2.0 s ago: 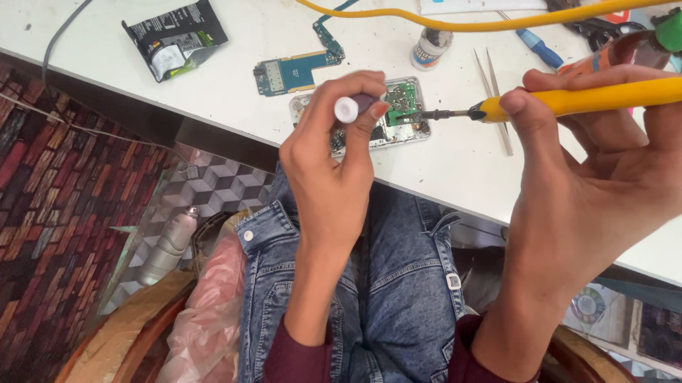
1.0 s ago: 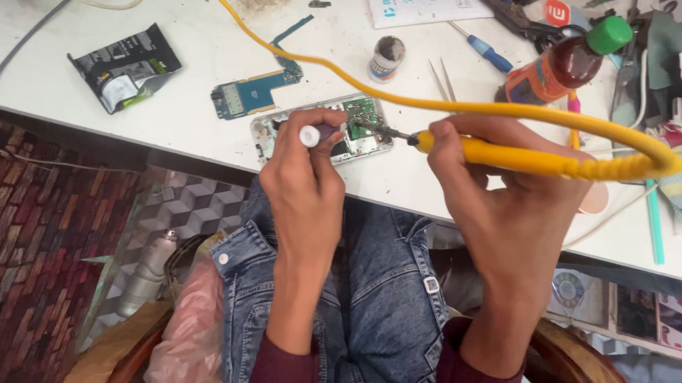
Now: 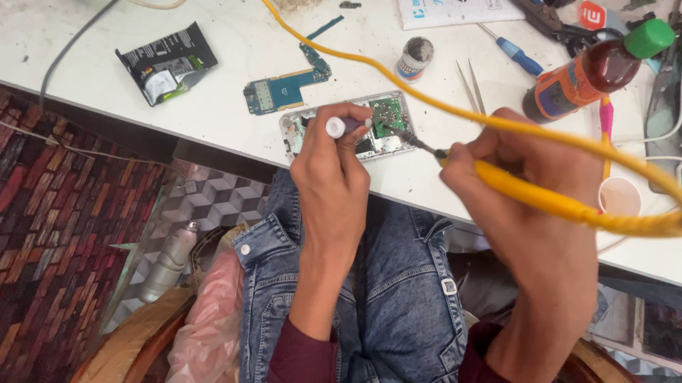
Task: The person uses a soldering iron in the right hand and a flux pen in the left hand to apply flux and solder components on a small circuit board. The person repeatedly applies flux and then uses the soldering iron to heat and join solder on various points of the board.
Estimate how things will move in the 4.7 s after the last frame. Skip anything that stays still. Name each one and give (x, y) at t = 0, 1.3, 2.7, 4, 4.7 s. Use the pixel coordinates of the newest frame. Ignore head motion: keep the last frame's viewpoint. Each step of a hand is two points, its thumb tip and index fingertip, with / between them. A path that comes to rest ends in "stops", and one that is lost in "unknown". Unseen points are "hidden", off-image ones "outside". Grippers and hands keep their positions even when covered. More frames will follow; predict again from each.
yellow soldering iron: (499, 180) (503, 172) (496, 166) (542, 180) (491, 201)
purple pen-like tool with white cap: (350, 126) (312, 113) (304, 118) (322, 145) (336, 169)
left hand: (346, 131)/(357, 113) (316, 112)/(325, 103) (306, 117)/(317, 110) (325, 149)/(334, 139) (338, 175)/(344, 148)
right hand: (456, 155)/(471, 169) (467, 143)/(472, 165) (464, 141)/(470, 162) (521, 165)/(509, 164) (470, 194)/(462, 191)

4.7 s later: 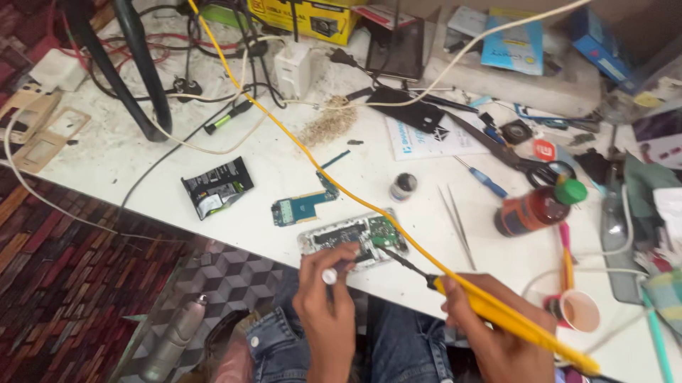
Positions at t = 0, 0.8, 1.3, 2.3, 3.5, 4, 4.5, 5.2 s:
yellow soldering iron: (474, 301) (473, 310) (470, 311) (481, 232) (511, 262) (494, 267) (501, 268) (491, 271)
purple pen-like tool with white cap: (340, 267) (352, 273) (348, 271) (347, 273) (345, 266) stops
left hand: (341, 272)/(347, 250) (349, 269)/(362, 251) (344, 264)/(361, 255) (343, 269)/(359, 256) (343, 269)/(353, 254) stops
right hand: (456, 294)/(449, 289) (455, 300)/(452, 288) (445, 296)/(446, 292) (466, 224)/(482, 219) (512, 238)/(498, 251) (485, 245)/(487, 255) (505, 247)/(505, 252) (481, 244)/(480, 259)

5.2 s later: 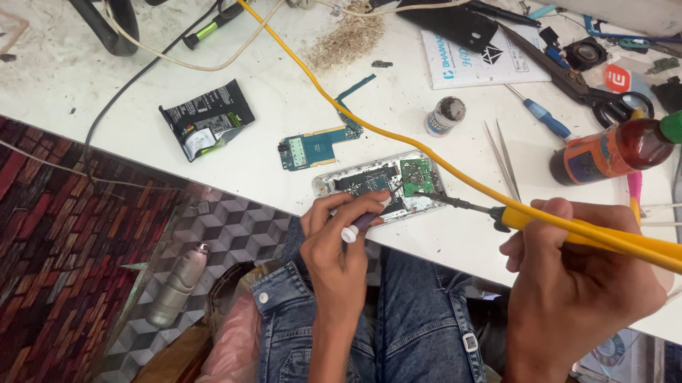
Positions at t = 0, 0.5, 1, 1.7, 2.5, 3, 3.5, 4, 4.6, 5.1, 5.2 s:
yellow soldering iron: (565, 229) (547, 237) (553, 232) (566, 215) (565, 218) (572, 215) (573, 213) (566, 215) stops
right hand: (553, 196)/(549, 214) (518, 207)/(522, 216) (534, 204)/(536, 216) (566, 186)/(558, 197) (559, 191)/(554, 207) (574, 188)/(557, 198) (581, 186)/(565, 197) (561, 192)/(554, 203) (568, 189)/(562, 209) (575, 190)/(570, 206) (563, 190)/(561, 206)

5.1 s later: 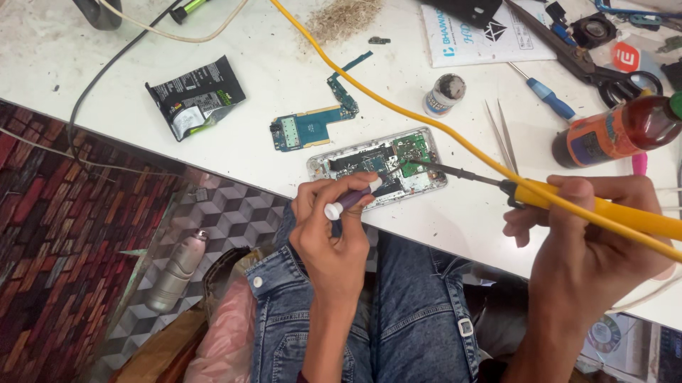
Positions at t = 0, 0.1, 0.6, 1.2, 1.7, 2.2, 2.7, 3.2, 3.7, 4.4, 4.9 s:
yellow soldering iron: (570, 204) (565, 204) (585, 215) (588, 209) (584, 193) (594, 192) (590, 192) (597, 193) (587, 189) (587, 189) (575, 191)
right hand: (577, 171)/(571, 189) (564, 171)/(561, 189) (586, 183)/(579, 204) (599, 180)/(586, 198) (598, 164)/(584, 184) (614, 167)/(592, 183) (604, 168)/(588, 183) (616, 168)/(597, 187) (602, 168)/(580, 184) (600, 166)/(573, 193) (590, 166)/(572, 177)

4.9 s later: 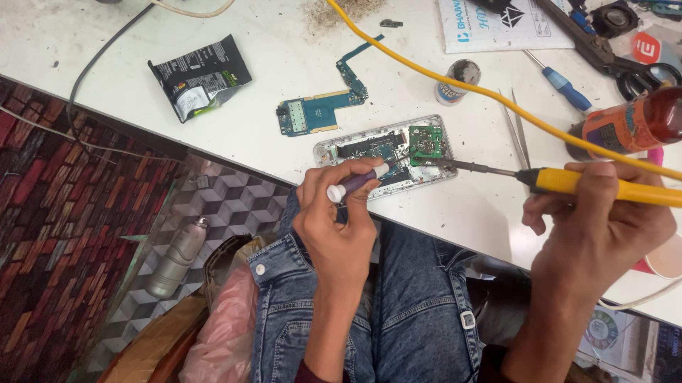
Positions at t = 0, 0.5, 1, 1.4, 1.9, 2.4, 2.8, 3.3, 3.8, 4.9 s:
yellow soldering iron: (588, 185) (582, 213) (603, 183) (568, 183) (605, 182) (600, 181) (601, 182) (596, 182) stops
right hand: (606, 159)/(586, 171) (587, 179)/(575, 204) (635, 154)/(586, 181) (602, 159)/(565, 182) (651, 180)/(587, 198) (647, 172)/(597, 185) (648, 177)/(598, 190) (642, 176)/(598, 184) stops

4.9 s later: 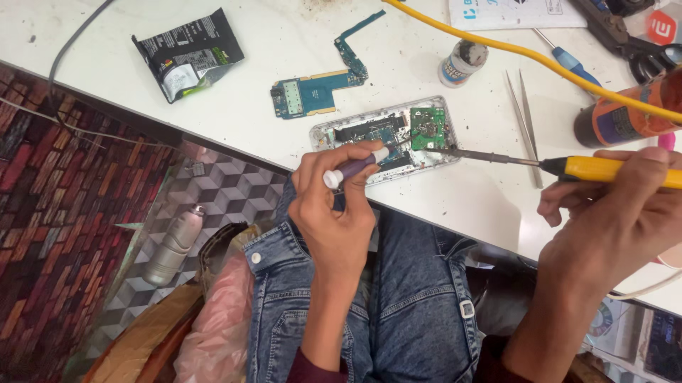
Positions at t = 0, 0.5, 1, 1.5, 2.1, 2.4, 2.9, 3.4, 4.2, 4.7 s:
yellow soldering iron: (601, 170) (603, 170) (596, 167) (602, 167) (594, 166) (593, 166) (587, 165) (595, 168) (577, 172) (573, 180)
right hand: (653, 166)/(604, 175) (656, 168)/(594, 182) (645, 167)/(597, 172) (649, 167)/(601, 175) (643, 157)/(594, 178) (641, 159)/(597, 175) (620, 153)/(582, 168) (634, 163)/(604, 161) (633, 173)/(567, 181) (630, 189)/(574, 178)

